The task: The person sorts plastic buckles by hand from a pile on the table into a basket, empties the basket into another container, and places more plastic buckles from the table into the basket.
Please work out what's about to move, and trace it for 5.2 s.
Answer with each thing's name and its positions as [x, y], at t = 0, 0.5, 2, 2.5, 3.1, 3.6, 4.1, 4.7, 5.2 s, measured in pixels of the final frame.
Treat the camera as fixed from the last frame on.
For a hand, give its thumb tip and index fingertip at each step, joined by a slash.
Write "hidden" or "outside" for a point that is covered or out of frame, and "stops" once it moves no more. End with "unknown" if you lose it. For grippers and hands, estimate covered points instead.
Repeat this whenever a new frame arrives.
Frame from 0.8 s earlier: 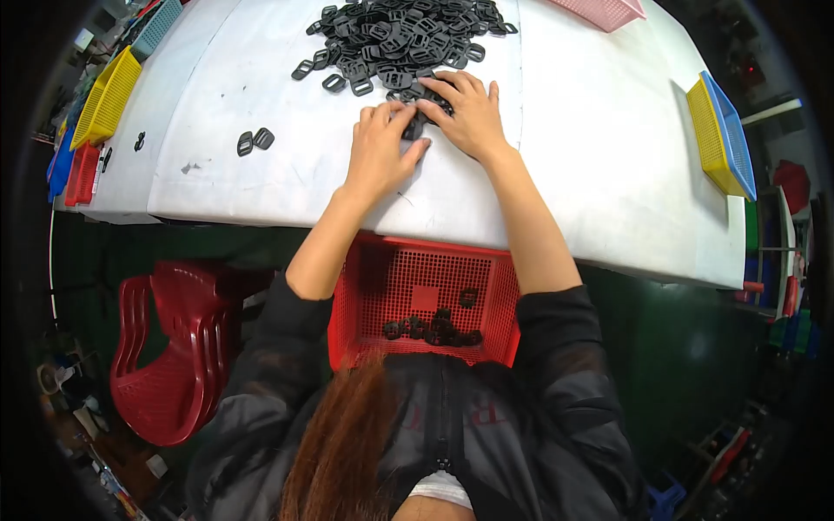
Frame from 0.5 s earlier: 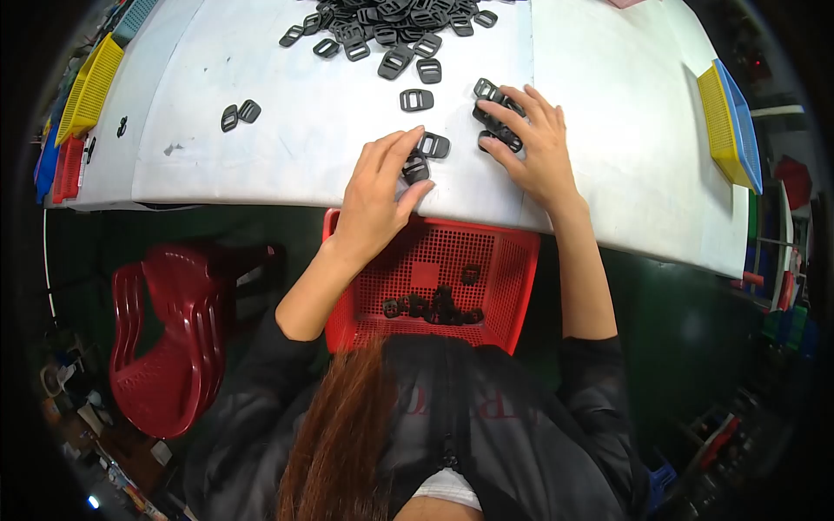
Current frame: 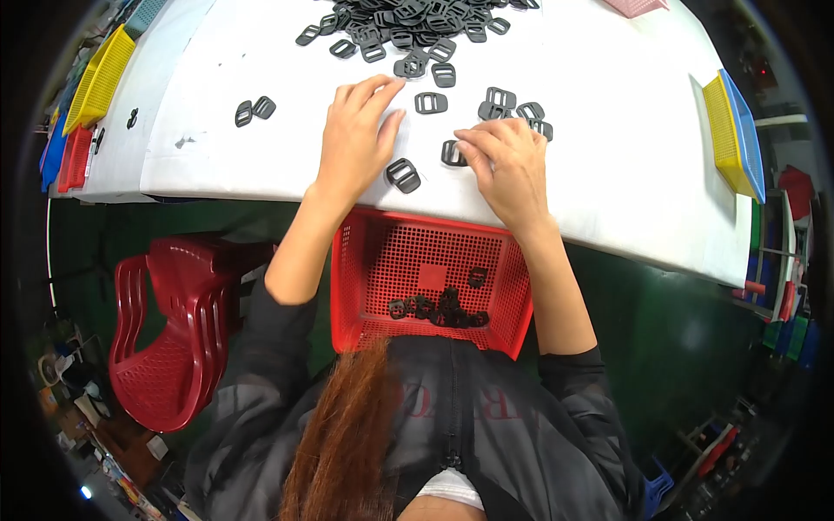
black plastic buckle: [430, 103] [400, 113] [396, 113] [396, 113] [396, 113] hidden hidden hidden hidden
black plastic buckle: [455, 152] [457, 152] [457, 152] [457, 152] [457, 152] [457, 152] [504, 151] [505, 166] [483, 184]
black plastic buckle: [500, 99] [446, 98] [442, 172] stops
black plastic buckle: [412, 64] [412, 64] [397, 61] [402, 90] [441, 148] [471, 198] hidden hidden hidden
black plastic buckle: [443, 74] [443, 74] [437, 49] [447, 50] [503, 98] stops
black plastic buckle: hidden hidden hidden hidden [502, 111] [502, 111] [509, 125] [506, 127] [453, 148]
black plastic buckle: hidden hidden [511, 152] [511, 152] [511, 152] [511, 152] [517, 159] [524, 168] [506, 180]
left hand: [396, 115]/[401, 81] [394, 108]/[394, 94] [405, 68]/[397, 61] [372, 115]/[377, 98] [430, 89]/[442, 65] [464, 238]/[489, 208] [477, 136]/[491, 119] [488, 133]/[510, 120] [471, 123]/[479, 106]
right hand: [462, 149]/[461, 136] [465, 95]/[446, 81] [437, 40]/[435, 36] [456, 46]/[448, 39] [506, 149]/[478, 117] [543, 189]/[533, 161] [508, 165]/[514, 152] [506, 176]/[516, 168] [519, 185]/[524, 167]

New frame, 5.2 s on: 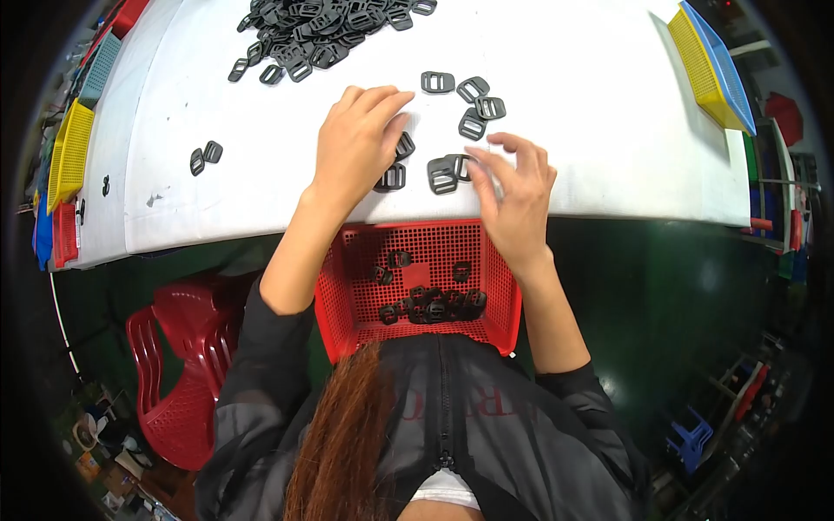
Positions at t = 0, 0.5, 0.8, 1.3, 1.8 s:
black plastic buckle: [437, 82] [417, 106] [416, 105] [416, 105] hidden
black plastic buckle: [490, 108] [497, 121] [470, 115] hidden hidden
left hand: [404, 118]/[408, 98] [406, 95]/[409, 84] [363, 97]/[370, 85] [334, 128]/[342, 114] [255, 63]/[250, 52]
right hand: [471, 171]/[472, 151] [500, 124]/[499, 112] [473, 127]/[468, 115] [469, 104]/[473, 83] [389, 254]/[379, 228]

